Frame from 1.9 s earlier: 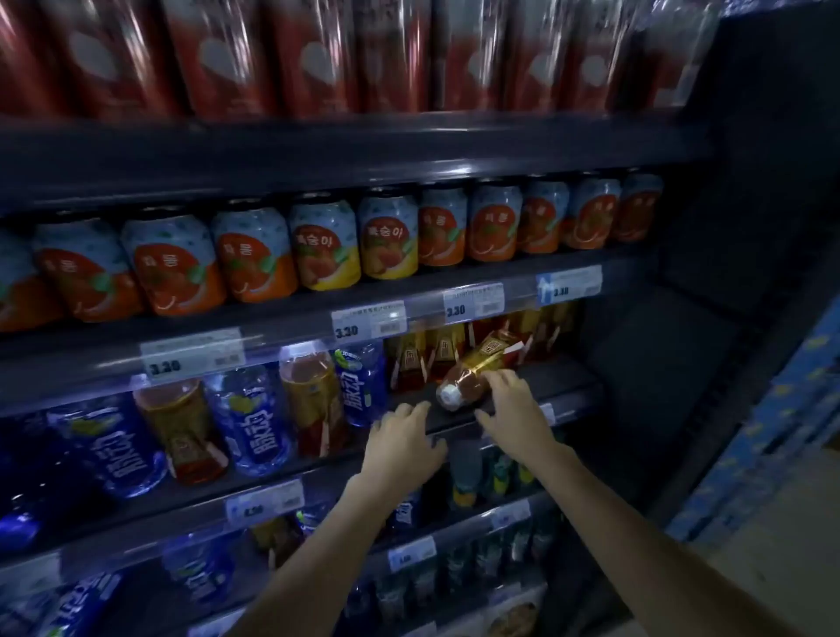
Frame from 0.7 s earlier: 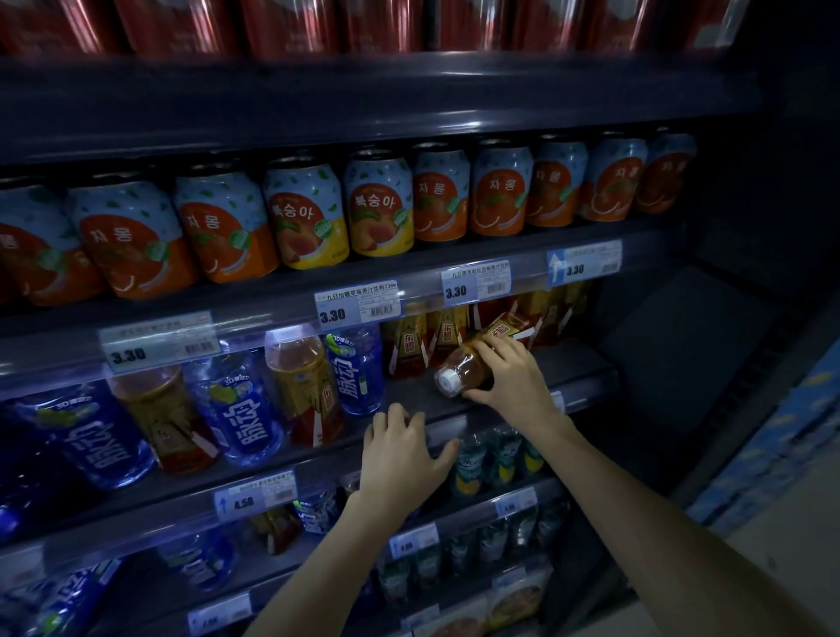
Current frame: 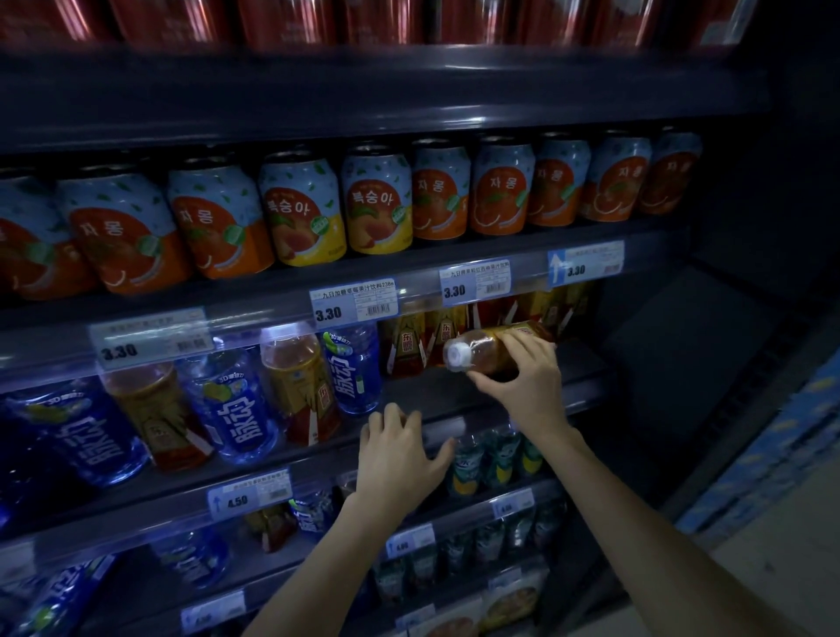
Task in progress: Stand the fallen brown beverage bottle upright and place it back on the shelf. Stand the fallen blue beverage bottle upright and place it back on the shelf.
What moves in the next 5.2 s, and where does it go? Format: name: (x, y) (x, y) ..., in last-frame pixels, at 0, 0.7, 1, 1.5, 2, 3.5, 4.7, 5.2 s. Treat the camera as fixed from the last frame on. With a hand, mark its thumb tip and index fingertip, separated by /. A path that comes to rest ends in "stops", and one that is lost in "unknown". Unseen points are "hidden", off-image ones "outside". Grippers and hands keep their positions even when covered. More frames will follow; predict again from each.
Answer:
brown beverage bottle: (499, 347) (554, 327) (556, 327) (535, 335) (515, 329) (494, 317) (469, 329) (469, 329)
left hand: (450, 437)/(415, 412) (450, 439)/(416, 416) (450, 439)/(416, 413) (449, 440)/(416, 415) (449, 438)/(416, 413) (447, 434)/(415, 410) (8, 574)/outside outside
right hand: (475, 375)/(504, 339) (553, 318)/(568, 316) (560, 311)/(574, 310) (544, 314)/(558, 316) (504, 342)/(531, 327) (474, 341)/(515, 320) (83, 536)/(139, 473) (70, 554)/(134, 491)

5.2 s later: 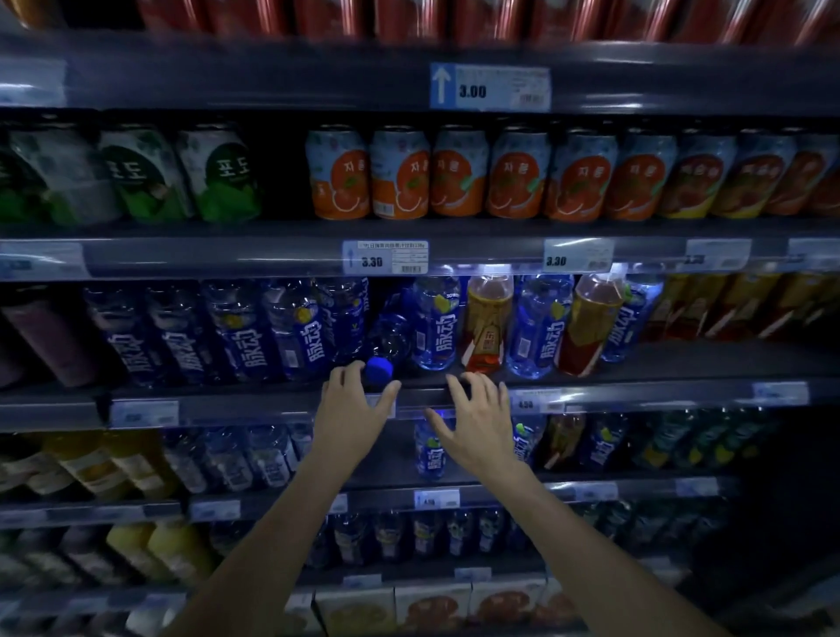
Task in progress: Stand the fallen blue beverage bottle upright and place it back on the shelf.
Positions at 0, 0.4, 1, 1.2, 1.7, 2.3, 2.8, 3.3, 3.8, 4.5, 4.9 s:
blue beverage bottle: (390, 341) (388, 340) (384, 342) (381, 338) (376, 326) (382, 320) (384, 321) (385, 320) (387, 323) (388, 322) (400, 321)
left hand: (394, 382)/(361, 365) (396, 376)/(363, 363) (384, 382)/(362, 366) (384, 362)/(361, 344) (381, 308)/(356, 287) (396, 311)/(365, 290) (405, 339)/(357, 319) (406, 341)/(357, 322) (388, 344)/(361, 326) (385, 349)/(356, 329) (365, 410)/(345, 389)
right hand: (428, 407)/(451, 378) (428, 407)/(451, 377) (432, 408)/(450, 376) (432, 410)/(452, 375) (435, 410)/(451, 375) (435, 412)/(452, 375) (435, 415)/(452, 374) (436, 415)/(452, 374) (436, 414)/(451, 376) (430, 416)/(452, 373) (402, 465)/(423, 419)

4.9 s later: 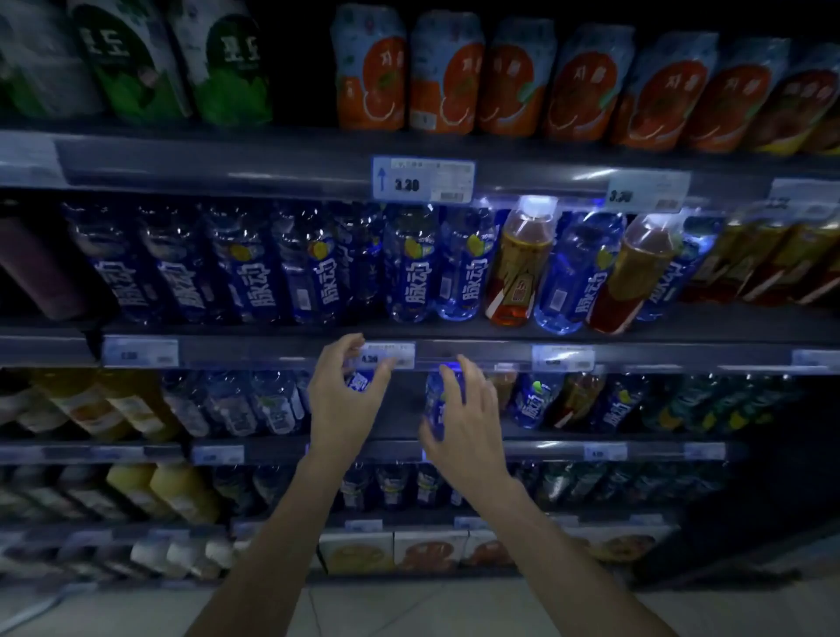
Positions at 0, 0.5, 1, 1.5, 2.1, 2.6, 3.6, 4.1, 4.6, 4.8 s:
blue beverage bottle: (360, 381) (360, 381) (360, 381) (334, 411) (334, 407) (344, 401) (361, 384) (371, 384) (385, 388) (395, 389)
left hand: (388, 357)/(365, 333) (352, 437)/(327, 419) (337, 447)/(313, 436) (344, 446)/(324, 433) (345, 407)/(327, 387) (363, 385)/(339, 367) (390, 400)/(351, 378) (387, 410)/(364, 392) (391, 409)/(373, 386) (400, 409)/(382, 387)
right hand: (421, 417)/(445, 370) (387, 466)/(410, 429) (378, 475)/(397, 432) (381, 467)/(396, 432) (372, 463)/(396, 433) stops

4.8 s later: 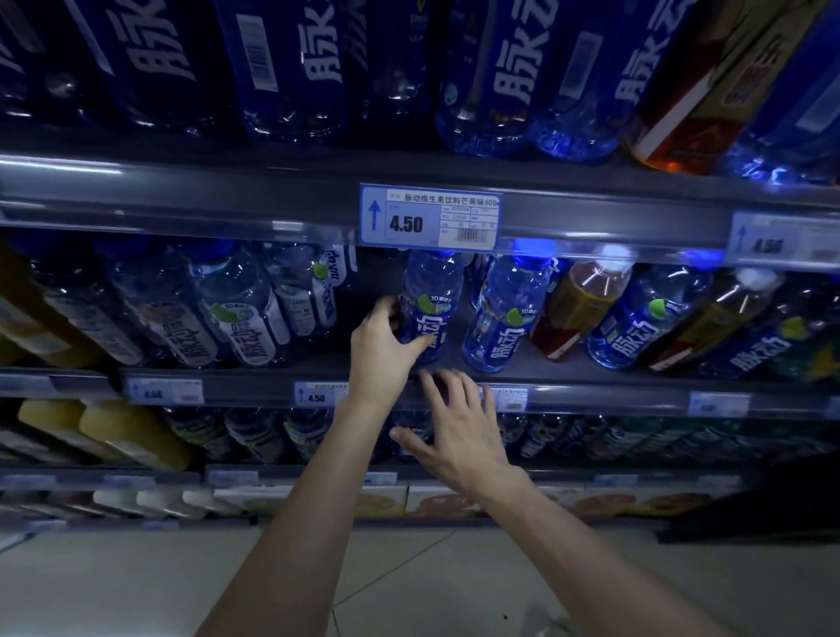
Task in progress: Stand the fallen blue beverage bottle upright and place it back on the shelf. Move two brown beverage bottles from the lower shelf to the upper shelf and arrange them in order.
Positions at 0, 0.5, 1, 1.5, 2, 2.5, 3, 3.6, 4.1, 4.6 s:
brown beverage bottle: (581, 303) (581, 303) (581, 303) (581, 303) (578, 319) (598, 322) (668, 339) outside outside outside
brown beverage bottle: (710, 319) (710, 319) (710, 319) (710, 319) (706, 327) (712, 325) (784, 336) outside outside outside
left hand: (433, 336)/(406, 303) (421, 363)/(395, 336) (559, 366)/(540, 332) (609, 336)/(551, 298) (594, 327)/(549, 298) (618, 347)/(585, 317) (703, 386)/(639, 331) outside outside outside
right hand: (394, 422)/(424, 370) (420, 416)/(448, 365) (562, 385)/(595, 345) (672, 361)/(719, 345) (667, 343)/(708, 337) (664, 346)/(705, 347) (720, 358)/(765, 347) outside outside outside

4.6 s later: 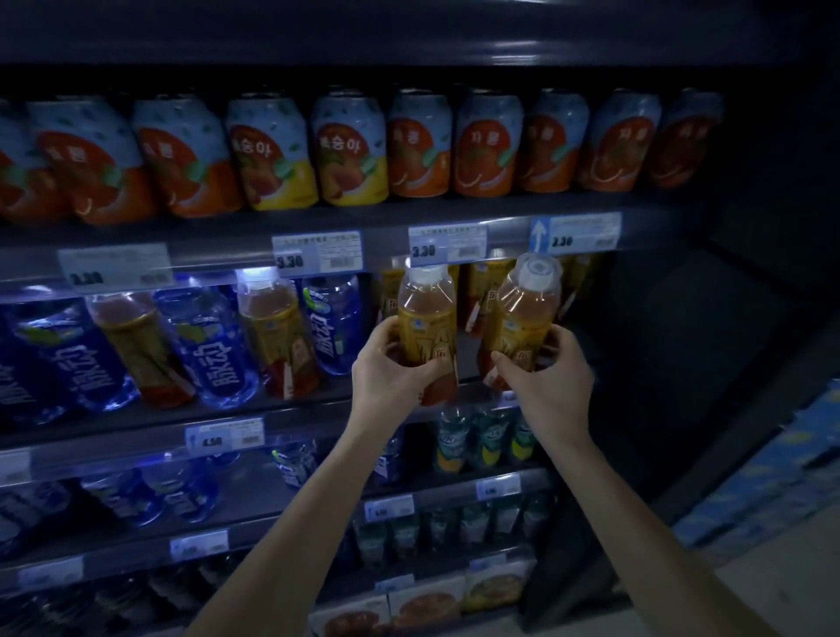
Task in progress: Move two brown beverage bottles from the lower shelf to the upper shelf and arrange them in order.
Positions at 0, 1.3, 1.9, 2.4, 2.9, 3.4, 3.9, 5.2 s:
brown beverage bottle: (428, 331) (480, 310) (518, 308) (534, 305) stops
brown beverage bottle: (520, 323) (541, 307) (568, 304) (581, 301) stops
left hand: (449, 360)/(416, 324) (491, 338)/(452, 312) (522, 337)/(489, 310) (538, 333)/(506, 306) (524, 345)/(488, 315) (358, 362)/(317, 339) (169, 382)/(126, 366) (178, 369)/(119, 356)
right hand: (494, 353)/(532, 327) (514, 334)/(563, 313) (541, 335)/(584, 312) (557, 330)/(601, 314) (553, 340)/(592, 328) (403, 356)/(437, 336) (260, 364)/(300, 341) (252, 375)/(297, 346)

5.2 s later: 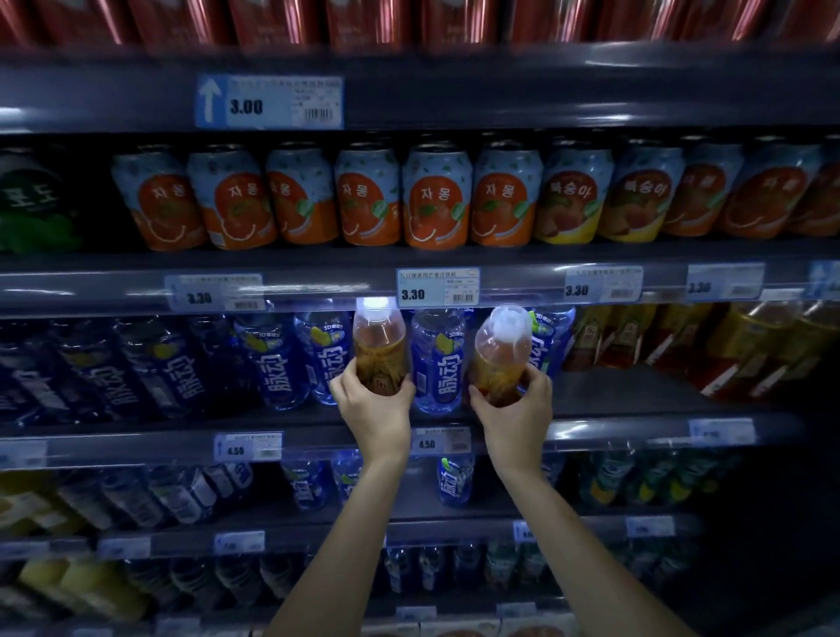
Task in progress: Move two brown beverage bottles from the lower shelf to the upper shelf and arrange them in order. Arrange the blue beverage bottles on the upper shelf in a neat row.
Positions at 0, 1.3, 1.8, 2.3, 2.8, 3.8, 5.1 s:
brown beverage bottle: (381, 352) (589, 372) (638, 354) (625, 345) (618, 348) (636, 344) hidden
brown beverage bottle: (500, 357) (663, 369) (712, 352) (677, 346) (674, 350) (684, 345) hidden
left hand: (409, 375)/(360, 358) (618, 408)/(566, 373) (663, 384)/(619, 355) (653, 363)/(598, 340) (641, 375)/(593, 349) (658, 372)/(609, 345) (281, 381)/(241, 368)
right hand: (470, 386)/(512, 364) (622, 400)/(674, 378) (675, 376)/(722, 355) (655, 367)/(696, 347) (659, 376)/(695, 357) (660, 372)/(704, 361) (332, 397)/(367, 371)

